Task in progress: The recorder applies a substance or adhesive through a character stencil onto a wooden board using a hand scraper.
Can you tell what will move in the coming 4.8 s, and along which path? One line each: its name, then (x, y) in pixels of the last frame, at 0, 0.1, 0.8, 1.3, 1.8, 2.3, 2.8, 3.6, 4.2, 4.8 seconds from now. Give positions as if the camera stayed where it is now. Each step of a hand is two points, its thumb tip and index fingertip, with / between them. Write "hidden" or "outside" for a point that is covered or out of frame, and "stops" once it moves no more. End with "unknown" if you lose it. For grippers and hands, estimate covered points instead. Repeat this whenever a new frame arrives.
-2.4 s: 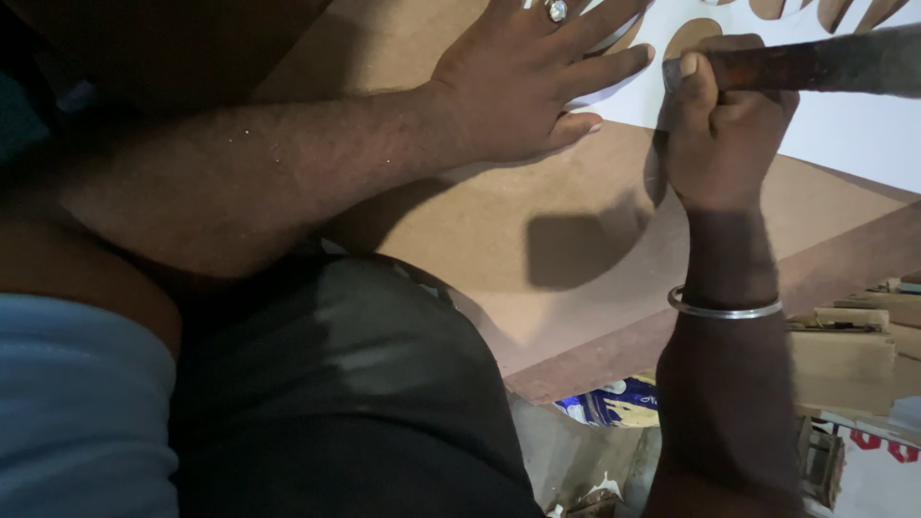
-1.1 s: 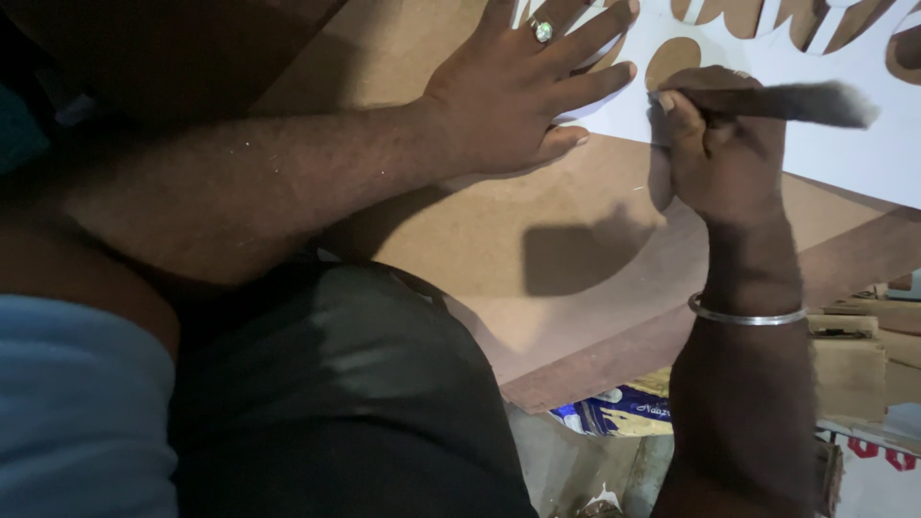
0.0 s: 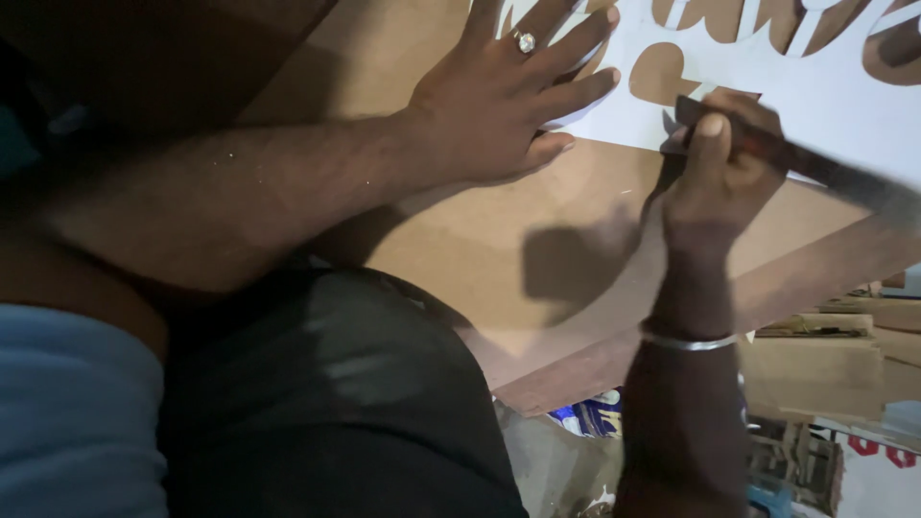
flat metal blade with orange mark: (799, 161) (792, 205) (699, 225) (697, 215) (717, 187) (692, 229) (709, 280) (716, 267) stops
white paper character stencil: (763, 72) (760, 75) (713, 93) (720, 99) (716, 108) (712, 93) (716, 102) (728, 105) (718, 102) (718, 107)
left hand: (568, 144)/(605, 70) (567, 150)/(605, 76) (547, 195)/(592, 137) (546, 198)/(583, 133) (549, 199)/(583, 138) (539, 201)/(584, 151) (533, 205)/(565, 133) (564, 223)/(602, 156) (592, 249)/(577, 198) (564, 204)/(596, 161)
right hand: (710, 121)/(708, 111) (712, 145)/(713, 128) (640, 177)/(642, 161) (630, 173)/(624, 160) (634, 158)/(622, 155) (633, 184)/(631, 174) (683, 233)/(661, 210) (702, 234)/(678, 207) (693, 229)/(673, 203) (695, 231)/(673, 206)

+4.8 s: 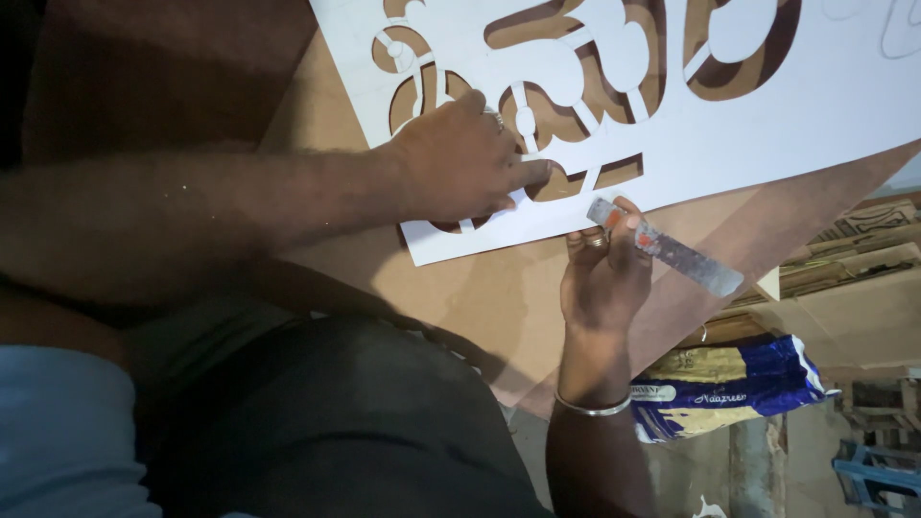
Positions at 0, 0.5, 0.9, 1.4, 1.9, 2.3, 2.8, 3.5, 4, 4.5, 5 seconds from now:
flat metal blade with orange mark: (666, 248) (668, 248) (679, 255) (704, 240) (663, 292) (681, 273) (706, 247) (700, 242) (700, 242) (703, 245) (641, 290)
white paper character stencil: (633, 104) (633, 99) (633, 111) (565, 133) (547, 120) (548, 114) (522, 126) (521, 126) (519, 127) (518, 128) (511, 131)
left hand: (510, 215)/(534, 170) (532, 247)/(521, 207) (520, 239)/(538, 200) (491, 268)/(555, 227) (513, 270)/(570, 204) (556, 212)/(587, 194) (568, 209)/(626, 155) (573, 209)/(622, 156) stops
right hand: (640, 219)/(620, 198) (640, 217)/(620, 198) (639, 226)/(623, 213) (644, 222)/(626, 219) (633, 241)/(627, 231) (642, 222)/(640, 214) (652, 200)/(652, 192) (649, 196)/(643, 192) (649, 196)/(644, 193) (649, 200)/(642, 195) (597, 242)/(592, 237)

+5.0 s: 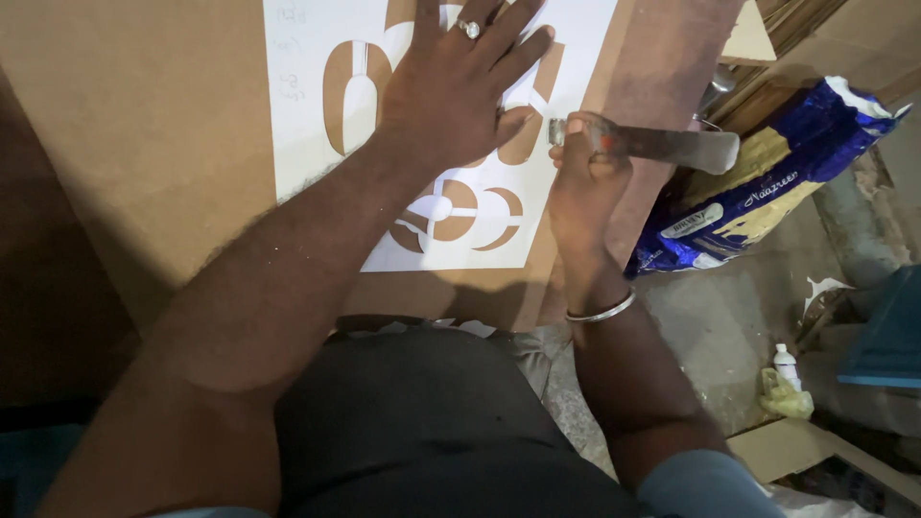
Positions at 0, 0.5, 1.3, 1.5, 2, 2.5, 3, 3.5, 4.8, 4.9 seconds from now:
flat metal blade with orange mark: (645, 142) (642, 141) (639, 129) (639, 129) (636, 132) (631, 140) (624, 151) (617, 160) (624, 172) (619, 172)
white paper character stencil: (426, 78) (428, 79) (418, 100) (418, 101) (417, 101) (413, 103) (413, 103) (409, 105) (420, 93) (420, 95)
right hand: (575, 124)/(568, 122) (572, 124)/(564, 119) (566, 122)/(557, 124) (566, 121)/(558, 122) (563, 127)/(555, 127) (558, 133)/(547, 136) (554, 143)/(542, 147) (549, 151)/(538, 154) (559, 158)/(550, 154) (555, 158)/(545, 157)

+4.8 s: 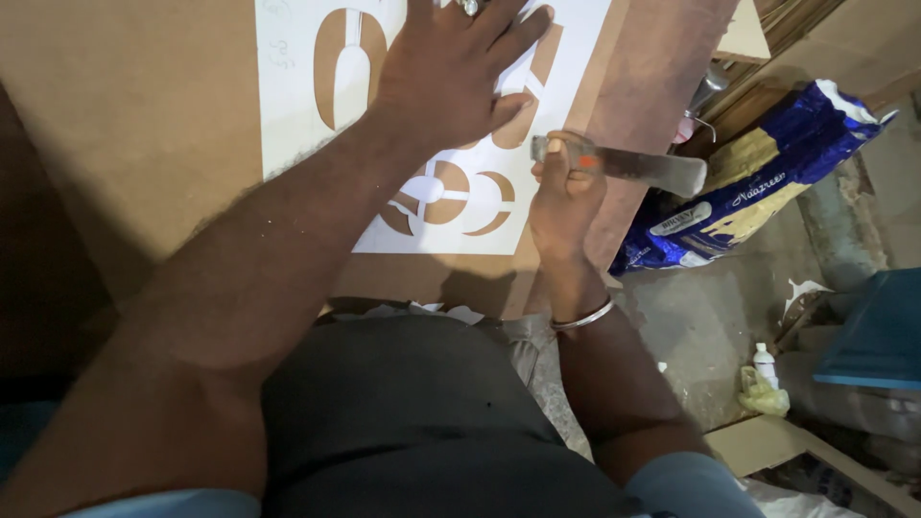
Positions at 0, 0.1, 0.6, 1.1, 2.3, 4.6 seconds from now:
flat metal blade with orange mark: (619, 163) (614, 162) (610, 159) (608, 179) (594, 203) outside
white paper character stencil: (417, 69) (417, 71) (422, 70) (443, 73) (444, 70) outside
left hand: (520, 94)/(534, 8) (520, 96)/(535, 8) (515, 125)/(543, 56) (510, 138)/(529, 102) (495, 175)/(527, 96) (502, 30)/outside
right hand: (554, 146)/(546, 141) (551, 145)/(541, 143) (545, 145)/(539, 140) (547, 161)/(543, 155) (547, 175)/(548, 157) (543, 6)/(534, 18)

